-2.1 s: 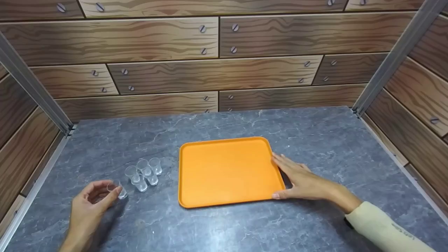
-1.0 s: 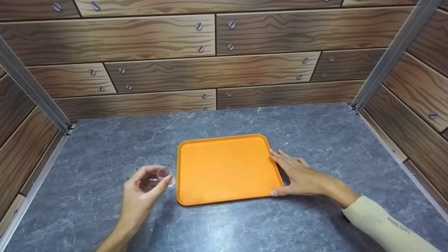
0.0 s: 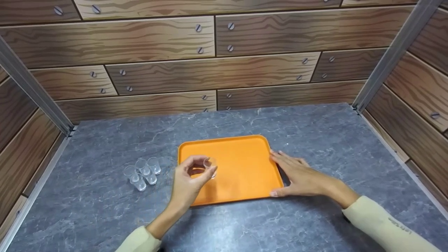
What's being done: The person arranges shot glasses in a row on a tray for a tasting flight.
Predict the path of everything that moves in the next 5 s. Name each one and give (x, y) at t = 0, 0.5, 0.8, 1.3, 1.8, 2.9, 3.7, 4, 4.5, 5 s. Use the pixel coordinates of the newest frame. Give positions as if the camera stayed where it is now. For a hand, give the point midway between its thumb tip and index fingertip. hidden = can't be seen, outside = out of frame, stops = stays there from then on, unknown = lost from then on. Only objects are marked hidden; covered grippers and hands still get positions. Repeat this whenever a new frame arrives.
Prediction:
clear shot glass: (211, 169) (233, 163) (243, 160) (256, 158) (263, 158) (268, 157) stops
left hand: (220, 166) (243, 161) (252, 158) (263, 156) (270, 157) (271, 158) (259, 161) (253, 160) (238, 163) (219, 168)

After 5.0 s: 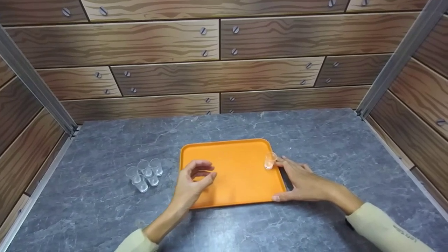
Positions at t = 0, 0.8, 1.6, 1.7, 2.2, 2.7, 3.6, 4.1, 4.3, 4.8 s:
left hand: (221, 171) (189, 182) (146, 188) (145, 188) (145, 184) (147, 180) (151, 186) (148, 183) stops

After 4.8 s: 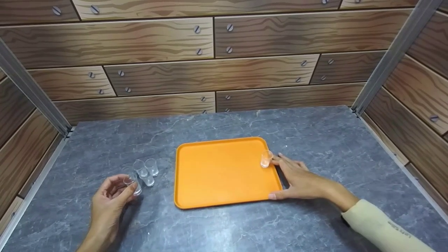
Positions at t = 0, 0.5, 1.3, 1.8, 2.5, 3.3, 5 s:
clear shot glass: (134, 185) (141, 183) (173, 174) (187, 172) (212, 168) (238, 166) (250, 161)
left hand: (143, 182) (151, 180) (182, 172) (196, 170) (220, 167) (246, 164) (257, 163)

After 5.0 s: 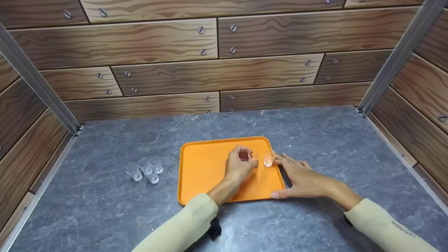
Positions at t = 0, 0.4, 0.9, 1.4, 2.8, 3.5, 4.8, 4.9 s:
left hand: (260, 162) (260, 161) (258, 163) (253, 163) (223, 167) (199, 170) (163, 179) (162, 179)

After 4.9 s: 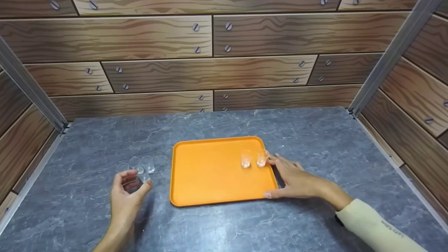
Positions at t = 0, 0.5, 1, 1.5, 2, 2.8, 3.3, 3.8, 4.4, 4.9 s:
clear shot glass: (143, 175) (143, 175) (143, 175) (143, 175) (142, 178) (141, 180) (142, 180) (145, 178) (158, 176) (174, 172)
left hand: (153, 179) (153, 177) (155, 175) (154, 174) (152, 174) (151, 176) (152, 175) (156, 174) (168, 172) (183, 168)

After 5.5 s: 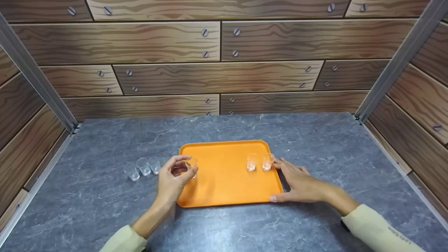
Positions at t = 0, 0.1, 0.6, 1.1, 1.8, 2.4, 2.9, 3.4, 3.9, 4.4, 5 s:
clear shot glass: (193, 169) (195, 168) (209, 167) (220, 166) (233, 165) stops
left hand: (202, 165) (204, 164) (218, 164) (230, 164) (240, 163) (243, 164) (243, 164) (241, 165) (236, 167) (230, 168) (217, 167)

